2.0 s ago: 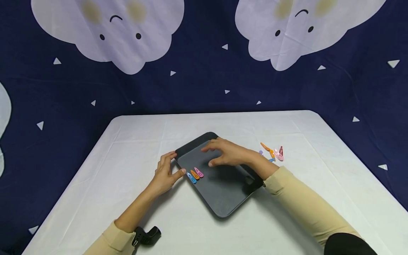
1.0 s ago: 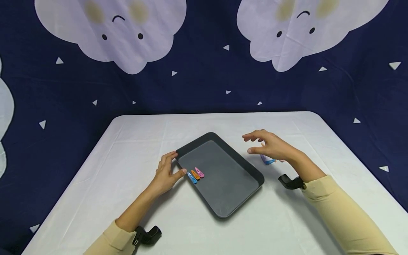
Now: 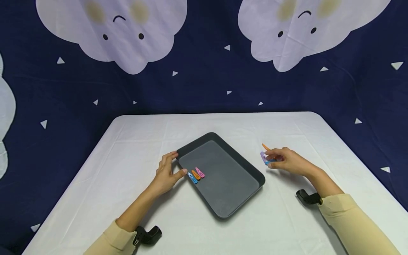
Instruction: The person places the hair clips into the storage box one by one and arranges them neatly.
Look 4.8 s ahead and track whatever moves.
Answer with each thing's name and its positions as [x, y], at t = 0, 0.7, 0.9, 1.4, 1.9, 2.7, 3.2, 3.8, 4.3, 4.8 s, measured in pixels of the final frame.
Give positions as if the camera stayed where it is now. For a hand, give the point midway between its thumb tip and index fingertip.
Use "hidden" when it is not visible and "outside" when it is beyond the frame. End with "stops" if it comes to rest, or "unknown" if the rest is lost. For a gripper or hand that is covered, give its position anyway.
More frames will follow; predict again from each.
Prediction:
right hand: [267, 162] [259, 159] [263, 156] [266, 155] [264, 156] stops

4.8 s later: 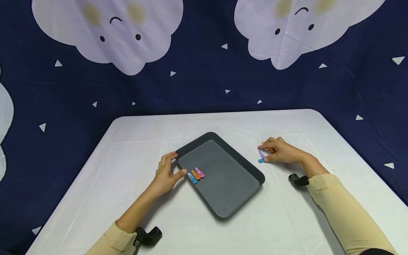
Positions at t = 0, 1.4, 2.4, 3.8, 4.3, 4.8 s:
purple hair clip: [262, 154] [261, 149] [233, 144] [202, 164] [202, 168] [203, 170]
right hand: [262, 155] [260, 148] [233, 145] [201, 164] [201, 169] [202, 171]

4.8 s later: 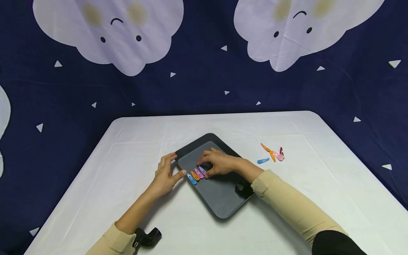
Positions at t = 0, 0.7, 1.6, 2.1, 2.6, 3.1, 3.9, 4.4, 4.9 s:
right hand: [201, 172] [201, 172] [201, 167] [210, 154] [234, 147] [253, 154] [269, 164] [265, 161] [264, 160]

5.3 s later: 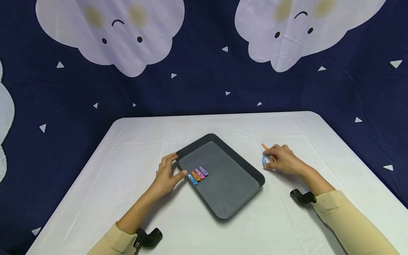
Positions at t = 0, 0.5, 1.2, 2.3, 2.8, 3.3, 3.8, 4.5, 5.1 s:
blue hair clip: [264, 161] [264, 161] [262, 157] [233, 145] [217, 148] [209, 156] [206, 165] stops
right hand: [265, 160] [264, 160] [263, 157] [232, 146] [217, 148] [208, 156] [205, 165] [205, 168] [205, 168]

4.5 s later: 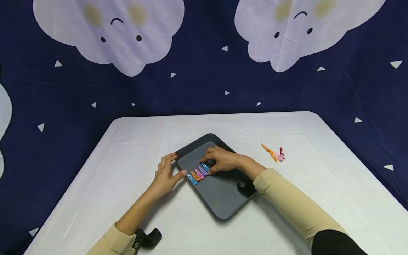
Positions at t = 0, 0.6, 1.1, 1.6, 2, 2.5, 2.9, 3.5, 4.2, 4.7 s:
right hand: [204, 168] [204, 169] [205, 168] [204, 169] [204, 164] [212, 151] [229, 144] [254, 143] [271, 151] [281, 153]

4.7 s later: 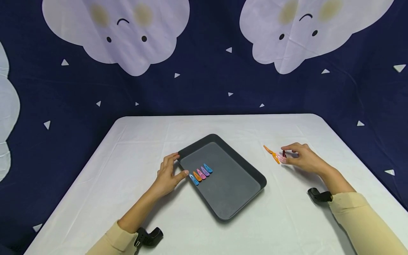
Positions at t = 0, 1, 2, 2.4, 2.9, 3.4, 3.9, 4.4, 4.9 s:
red hair clip: [284, 154] [284, 154] [286, 154] [288, 153] [282, 144] [262, 139] [245, 139] [230, 142] [219, 148]
right hand: [284, 155] [286, 156] [286, 156] [288, 155] [281, 144] [262, 140] [244, 139] [229, 143] [218, 150]

